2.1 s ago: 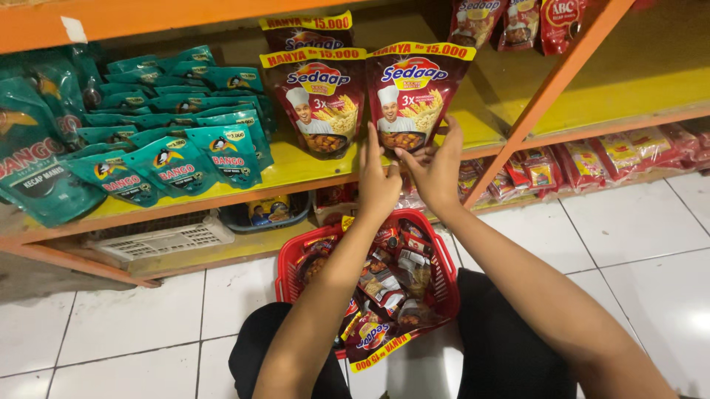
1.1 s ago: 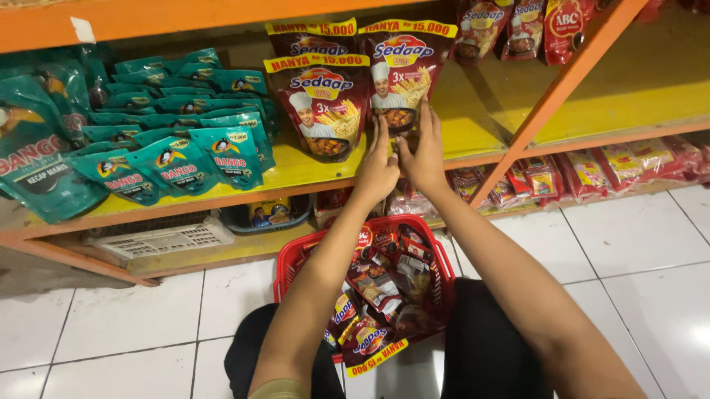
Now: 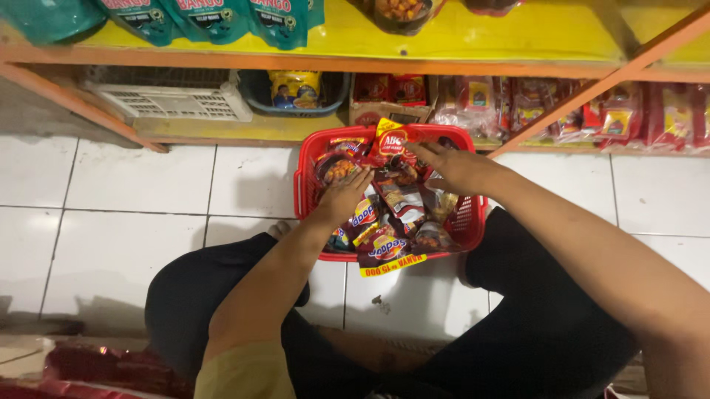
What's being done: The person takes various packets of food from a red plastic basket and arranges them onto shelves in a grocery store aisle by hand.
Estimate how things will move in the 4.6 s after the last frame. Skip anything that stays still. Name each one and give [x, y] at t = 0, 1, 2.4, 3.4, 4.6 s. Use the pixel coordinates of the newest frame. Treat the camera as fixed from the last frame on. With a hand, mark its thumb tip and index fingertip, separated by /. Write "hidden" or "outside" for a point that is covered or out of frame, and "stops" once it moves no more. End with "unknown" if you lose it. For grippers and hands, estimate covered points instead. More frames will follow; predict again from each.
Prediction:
large maroon Sedaap pouch: [346, 188] [358, 186] [572, 10] outside outside
large maroon Sedaap pouch: [402, 14] [402, 14] [402, 14] outside outside
left hand: [353, 196]/[370, 172] [365, 183]/[367, 173] outside outside [409, 26]/outside
right hand: [430, 186]/[407, 141] [439, 185]/[418, 151] [546, 35]/[590, 2] [491, 35]/outside [483, 34]/outside

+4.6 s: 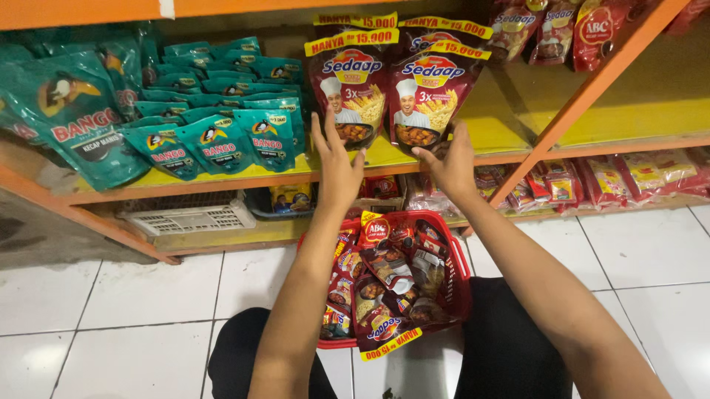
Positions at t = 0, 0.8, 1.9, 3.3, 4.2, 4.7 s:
large maroon Sedaap pouch: [379, 319] [379, 319] [369, 308] [372, 216] [428, 215] [448, 203]
left hand: [363, 151]/[328, 104] [366, 248]/[364, 220] [359, 269]/[355, 261] [364, 184]/[346, 191] [418, 226]/[401, 181] [427, 184]/[429, 182]
right hand: [417, 150]/[445, 124] [385, 247]/[375, 222] [431, 257]/[420, 234] [394, 206]/[382, 219] [435, 201]/[451, 197] [475, 186]/[511, 140]

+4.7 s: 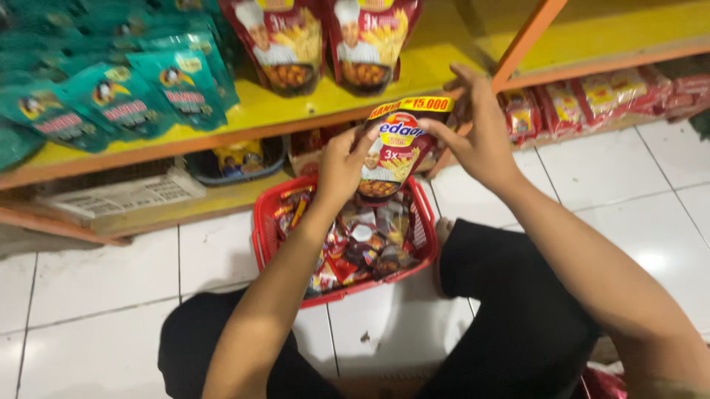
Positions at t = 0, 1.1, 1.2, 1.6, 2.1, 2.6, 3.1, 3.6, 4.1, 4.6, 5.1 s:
large maroon Sedaap pouch: [395, 150] [462, 11] [461, 5] [453, 0] outside [421, 20] stops
small teal Bango pouch: hidden hidden hidden hidden hidden hidden hidden [308, 272] [304, 237] [315, 247] [318, 249]
small maroon Sedaap pouch: [390, 262] [390, 262] [390, 262] [390, 262] [390, 262] [390, 262] [390, 262] [377, 240] [383, 195] [384, 192] [366, 222]
left hand: [374, 133]/[378, 131] [429, 97]/[417, 66] [430, 105]/[417, 68] [434, 104]/[420, 66] [417, 115]/[415, 91] [328, 162]/[333, 152] [324, 270]/[316, 222] [305, 252]/[304, 247] [301, 223]/[296, 219] [319, 220]/[315, 188] [333, 270]/[332, 236]
right hand: [424, 129]/[458, 73] [471, 27]/[480, 22] [441, 49]/[500, 12] [428, 65]/[488, 3] [432, 60]/[481, 4] [421, 96]/[455, 44] [364, 268]/[345, 222] [381, 231]/[382, 232] [389, 179]/[398, 186] [383, 173]/[390, 193] [376, 207]/[381, 207]

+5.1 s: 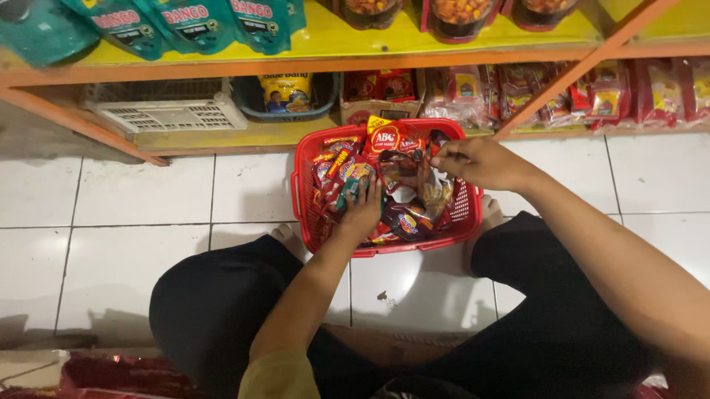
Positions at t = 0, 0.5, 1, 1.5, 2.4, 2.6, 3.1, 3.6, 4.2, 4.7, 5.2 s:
small teal Bango pouch: [361, 197] [381, 150] [338, 92] outside outside stops
small maroon Sedaap pouch: [424, 180] [417, 183] [417, 183] [417, 183] [417, 183] [417, 183] [417, 183] [431, 176] [481, 118] [462, 95] [513, 92]
left hand: [371, 221]/[376, 187] [371, 144]/[372, 143] [334, 76]/[325, 73] [270, 55]/[258, 23] [309, 102]/[292, 46] [334, 125]/[336, 68] [375, 173]/[401, 141] [410, 174]/[422, 141] [458, 101]/[448, 103] [458, 79]/[445, 95] [487, 65]/[473, 78]
right hand: [438, 164]/[442, 166] [399, 151]/[393, 117] [360, 85]/[357, 87] [352, 2]/outside [359, 16]/outside [396, 44]/[402, 7] [419, 165]/[421, 119] [439, 192]/[437, 175] [486, 101]/[480, 84] [467, 112]/[455, 109] [510, 123]/[503, 121]

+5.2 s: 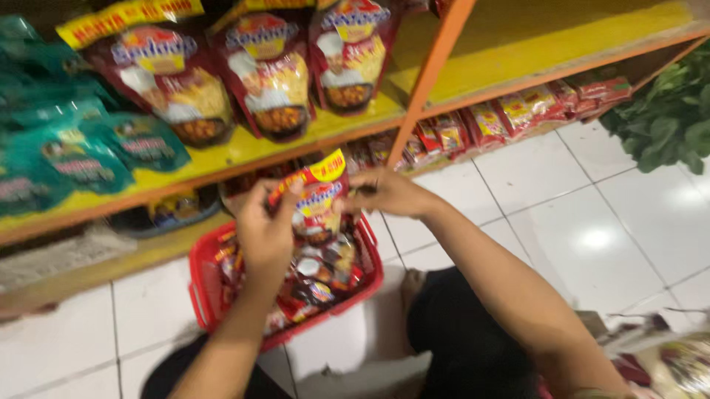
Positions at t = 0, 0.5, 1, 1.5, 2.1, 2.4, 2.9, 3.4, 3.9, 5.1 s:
small maroon Sedaap pouch: [316, 199] [366, 177] [333, 165] [420, 115] [470, 69] [461, 45] [448, 44] [442, 32] [445, 26] [445, 26]
small maroon Sedaap pouch: [309, 266] [309, 266] [309, 266] hidden hidden hidden hidden hidden hidden [304, 202]
left hand: [297, 180]/[295, 188] [348, 187]/[340, 173] [310, 176]/[315, 190] [388, 122]/[386, 121] [442, 70]/[428, 58] [453, 97]/[424, 67] [431, 101]/[415, 64] [425, 104]/[416, 67] [328, 191]/[341, 169] [273, 207]/[284, 190]
right hand: [342, 203]/[342, 199] [388, 157]/[379, 164] [362, 187]/[352, 173] [415, 133]/[415, 127] [465, 74]/[477, 73] [450, 82]/[477, 66] [444, 90]/[457, 67] [435, 94]/[447, 61] [419, 119]/[419, 105] [325, 193]/[311, 198]

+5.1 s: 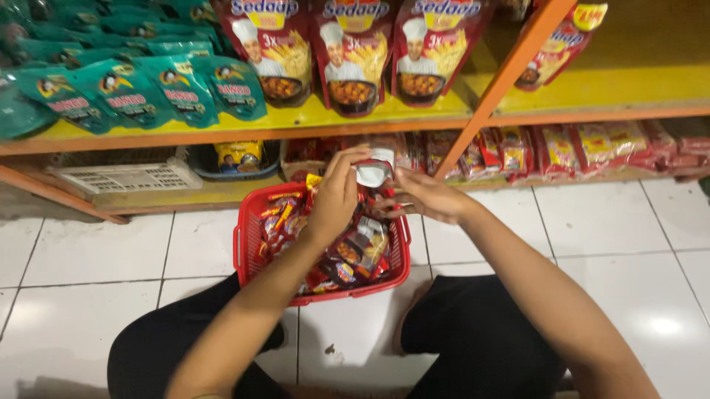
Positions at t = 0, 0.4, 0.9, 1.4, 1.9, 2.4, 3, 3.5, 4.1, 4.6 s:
small maroon Sedaap pouch: [375, 177] [408, 154] [409, 155] [496, 105] [582, 53] [548, 46] [528, 69] stops
small maroon Sedaap pouch: [343, 269] [343, 269] [343, 269] [343, 269] [343, 269] [343, 269] [343, 269] [341, 268] [355, 233] [357, 168]
left hand: [351, 169]/[365, 156] [393, 216]/[404, 188] [419, 185]/[414, 148] [468, 100]/[471, 74] [549, 132]/[538, 78] [522, 125]/[524, 83] [380, 219]/[386, 180] [339, 262]/[324, 241] [343, 207]/[343, 210] [317, 143]/[316, 147]
right hand: [400, 171]/[383, 175] [421, 153]/[420, 147] [409, 191]/[409, 154] [520, 117]/[507, 113] [606, 74]/[597, 76] [533, 80]/[550, 60] [429, 148]/[438, 140] [389, 222]/[381, 209] [405, 252]/[366, 204] [379, 165]/[373, 169]

